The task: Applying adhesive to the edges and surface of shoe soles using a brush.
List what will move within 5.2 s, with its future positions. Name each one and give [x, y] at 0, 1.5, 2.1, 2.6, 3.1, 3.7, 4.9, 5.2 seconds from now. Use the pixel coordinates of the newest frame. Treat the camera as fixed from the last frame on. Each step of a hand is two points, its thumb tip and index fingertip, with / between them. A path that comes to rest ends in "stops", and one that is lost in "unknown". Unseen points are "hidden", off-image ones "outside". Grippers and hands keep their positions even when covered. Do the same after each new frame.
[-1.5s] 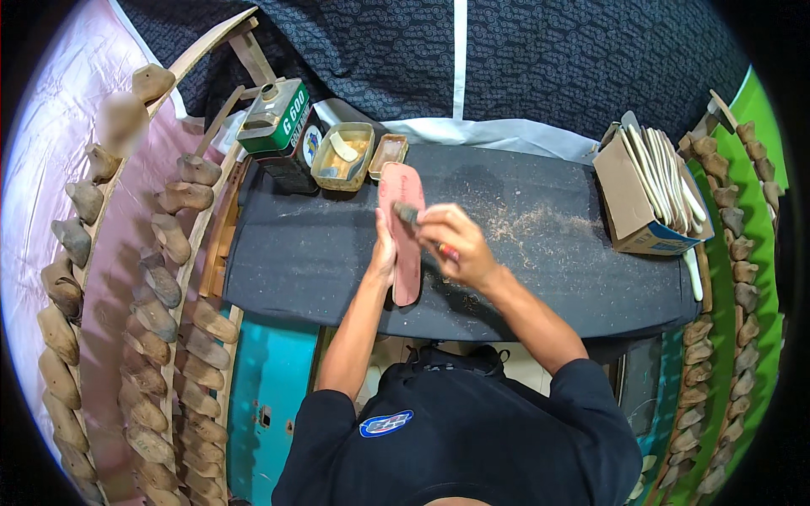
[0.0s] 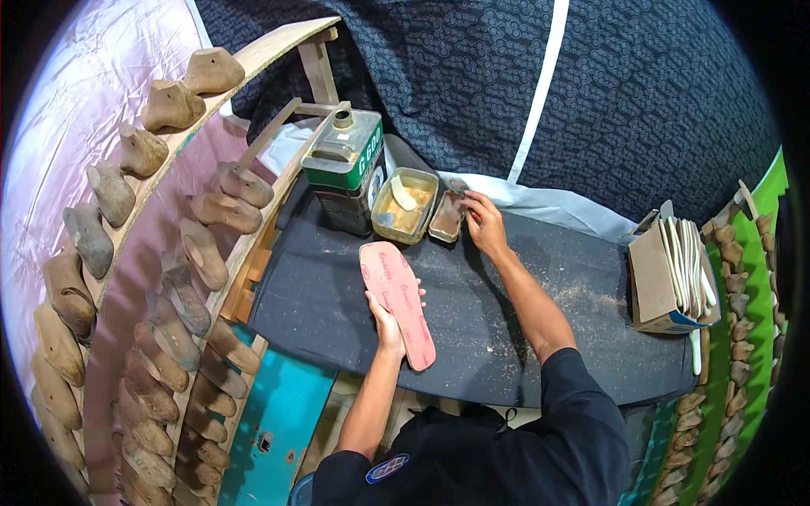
pink insole with printed markings: [399, 304] outside outside outside [352, 489] stops
left hand: [362, 291]/[403, 272] outside/[370, 490] outside [368, 505]/[367, 502] [363, 483]/[362, 481] [362, 485]/[340, 478] [385, 466]/[375, 459] [482, 424]/[480, 413]
right hand: [467, 212]/[463, 202] [405, 497]/[381, 486] outside/[381, 505] [389, 499]/[376, 488] [384, 495]/[368, 475] [389, 493]/[374, 471] [433, 472]/[426, 464] [544, 431]/[539, 426]

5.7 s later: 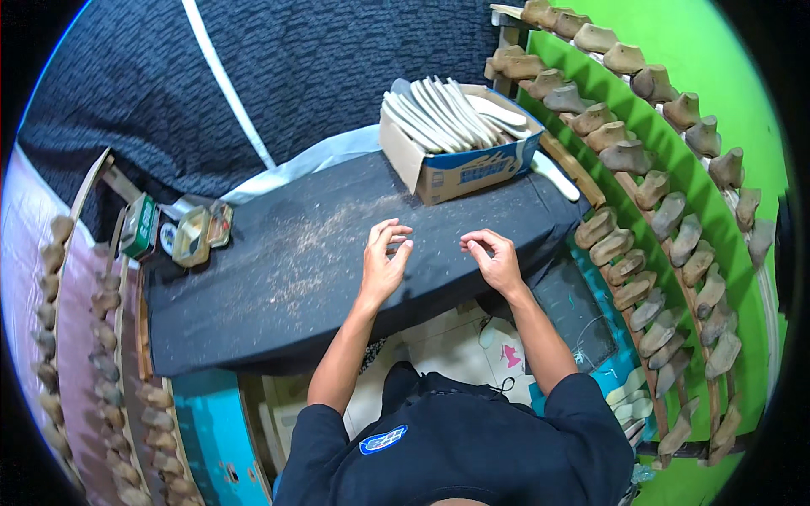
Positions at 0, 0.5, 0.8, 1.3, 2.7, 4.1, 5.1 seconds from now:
tan insole with printed markings: hidden hidden hidden hidden [400, 146] [224, 281] [226, 277]
left hand: [408, 243]/[408, 232] [438, 166]/[444, 163] [453, 143]/[461, 142] [455, 139]/[458, 134] [398, 129]/[390, 115] [217, 271]/[221, 260] [212, 267]/[230, 255]
right hand: [470, 243]/[464, 239] [491, 185]/[485, 183] [510, 151]/[507, 145] [498, 145]/[496, 132] [459, 176]/[444, 155] [247, 229]/[225, 223] [237, 215]/[229, 211]

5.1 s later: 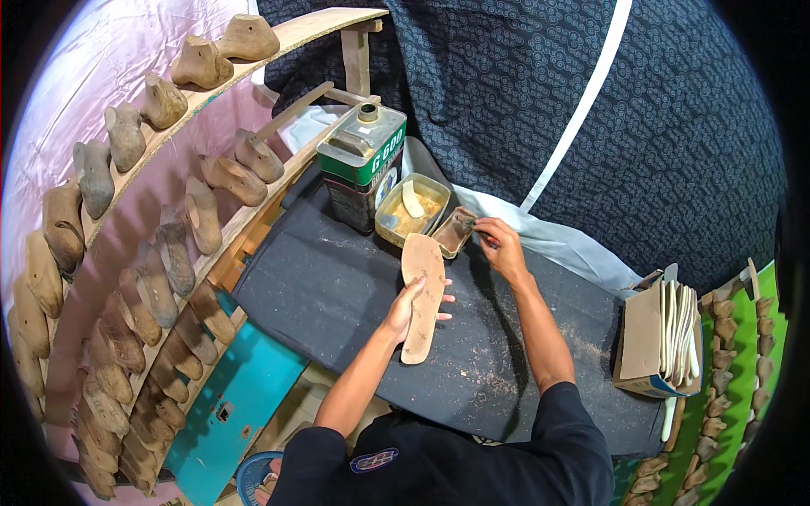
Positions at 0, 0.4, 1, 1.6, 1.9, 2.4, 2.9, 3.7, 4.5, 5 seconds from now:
small glue brush with red-tipped handle: [478, 230] [475, 233] [490, 226] [489, 263] [480, 279] [462, 311] [459, 338] [468, 370] [519, 354] [507, 376]
tan insole with printed markings: [423, 295] [423, 298] [427, 295] [432, 295] [431, 296] [424, 295] [421, 285] [415, 264] [443, 270] [423, 263]
left hand: [420, 276]/[441, 272] [418, 276]/[440, 272] [404, 267]/[442, 267] [417, 269]/[448, 266] [420, 271]/[444, 267] [408, 265]/[439, 264] [396, 253]/[434, 250] [373, 235]/[420, 217] [400, 239]/[450, 224] [376, 241]/[416, 214]
right hand: [479, 239]/[476, 228] [477, 242]/[472, 232] [489, 232]/[489, 222] [479, 265]/[479, 257] [467, 279]/[465, 271] [449, 315]/[450, 306] [443, 339]/[443, 330] [451, 364]/[448, 360] [494, 340]/[497, 335] [483, 359]/[485, 356]

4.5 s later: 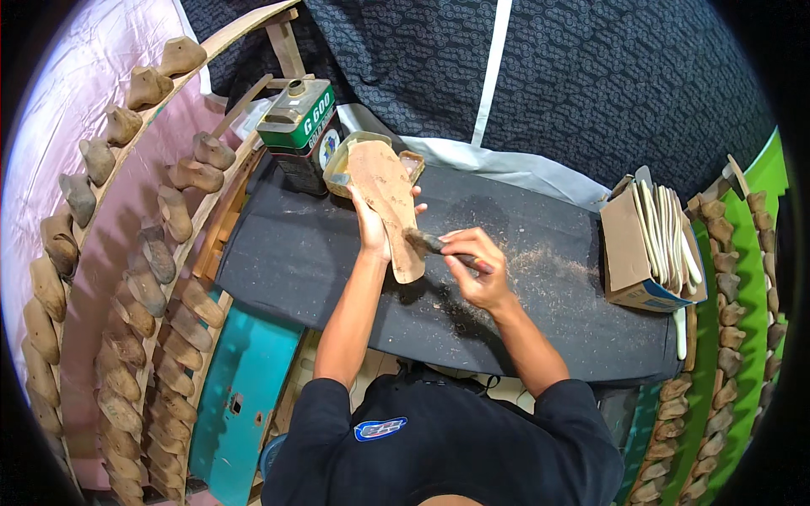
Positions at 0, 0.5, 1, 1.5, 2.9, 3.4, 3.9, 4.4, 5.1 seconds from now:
small glue brush with red-tipped handle: [445, 249] [441, 277] [448, 260] [478, 261] [462, 224] [456, 260] [429, 274] [422, 279] [429, 250]
tan insole with printed markings: [390, 207] [370, 206] [384, 206] [388, 205] [408, 228] [392, 218] [397, 216] [392, 211] [379, 202]
left hand: [342, 186]/[388, 164] [321, 194]/[355, 163] [337, 193]/[379, 164] [346, 186]/[391, 162] [380, 192]/[423, 185] [354, 181]/[405, 170] [361, 173]/[418, 172] [358, 170]/[411, 168] [338, 168]/[387, 154]
right hand: [448, 260]/[447, 252] [444, 284]/[443, 279] [448, 260]/[448, 256] [482, 259]/[481, 256] [462, 229]/[461, 217] [456, 271]/[453, 260] [432, 284]/[430, 274] [422, 284]/[421, 276] [432, 254]/[432, 249]

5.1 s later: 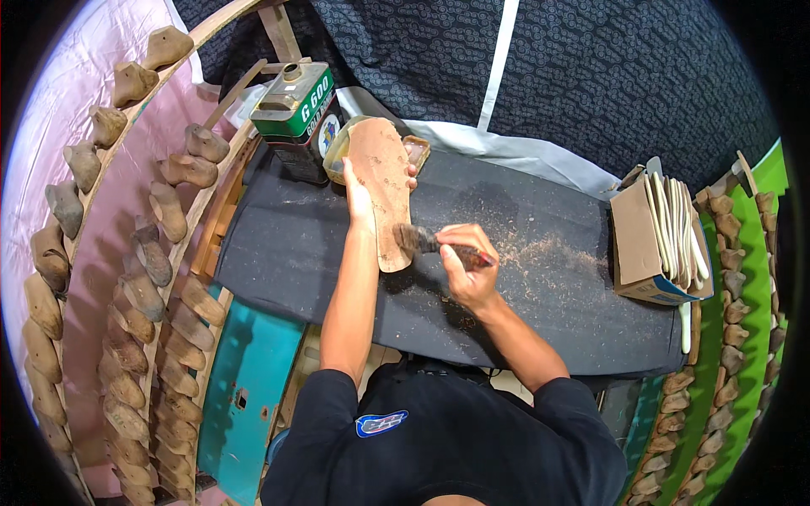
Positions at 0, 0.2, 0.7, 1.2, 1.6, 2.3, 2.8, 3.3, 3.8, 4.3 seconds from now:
small glue brush with red-tipped handle: [439, 244] [436, 253] [434, 237] [433, 252] [420, 257] [431, 248] [428, 238] [406, 206] [406, 294] [431, 143]
tan insole with printed markings: [383, 191] [376, 188] [366, 185] [357, 194] [358, 190] [359, 187] [356, 198] [381, 223] [349, 215] [358, 248]
left hand: [340, 156]/[391, 140] [331, 157]/[380, 136] [319, 159]/[369, 135] [314, 170]/[351, 142] [311, 170]/[351, 141] [315, 169]/[349, 141] [308, 176]/[352, 152] [344, 194]/[389, 181] [300, 191]/[349, 167] [312, 225]/[357, 205]
right hand: [443, 248]/[442, 243] [437, 252]/[436, 248] [434, 241]/[435, 234] [430, 256]/[429, 248] [420, 263]/[418, 256] [431, 253]/[430, 247] [433, 239]/[429, 233] [409, 217]/[401, 205] [414, 296]/[406, 289] [434, 156]/[426, 144]

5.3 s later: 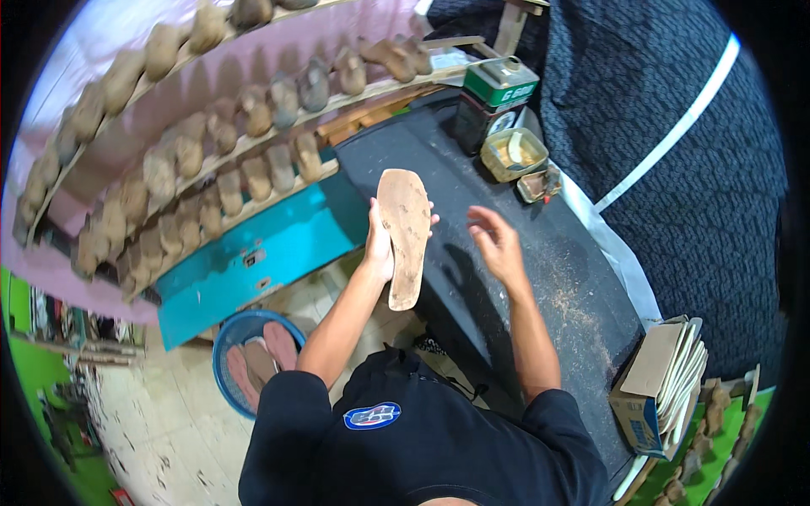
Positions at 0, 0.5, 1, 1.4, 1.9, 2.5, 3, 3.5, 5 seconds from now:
tan insole with printed markings: [406, 235] [360, 346] [318, 393] [284, 372] [279, 349] [281, 348] [281, 347] [280, 342] hidden
left hand: [372, 197]/[420, 195] [333, 320]/[344, 307] [310, 382]/[308, 374] [290, 367]/[288, 362] [287, 349]/[283, 349] [287, 351]/[277, 343] [282, 353]/[274, 339] [299, 357]/[295, 344] [645, 394]/[652, 390]
right hand: [474, 231]/[473, 210] [379, 362]/[379, 338] [342, 409]/[343, 382] [309, 408]/[315, 371] [303, 386]/[313, 358] [305, 384]/[316, 359] [300, 383]/[313, 359] [346, 396]/[349, 385] [635, 447]/[638, 442]

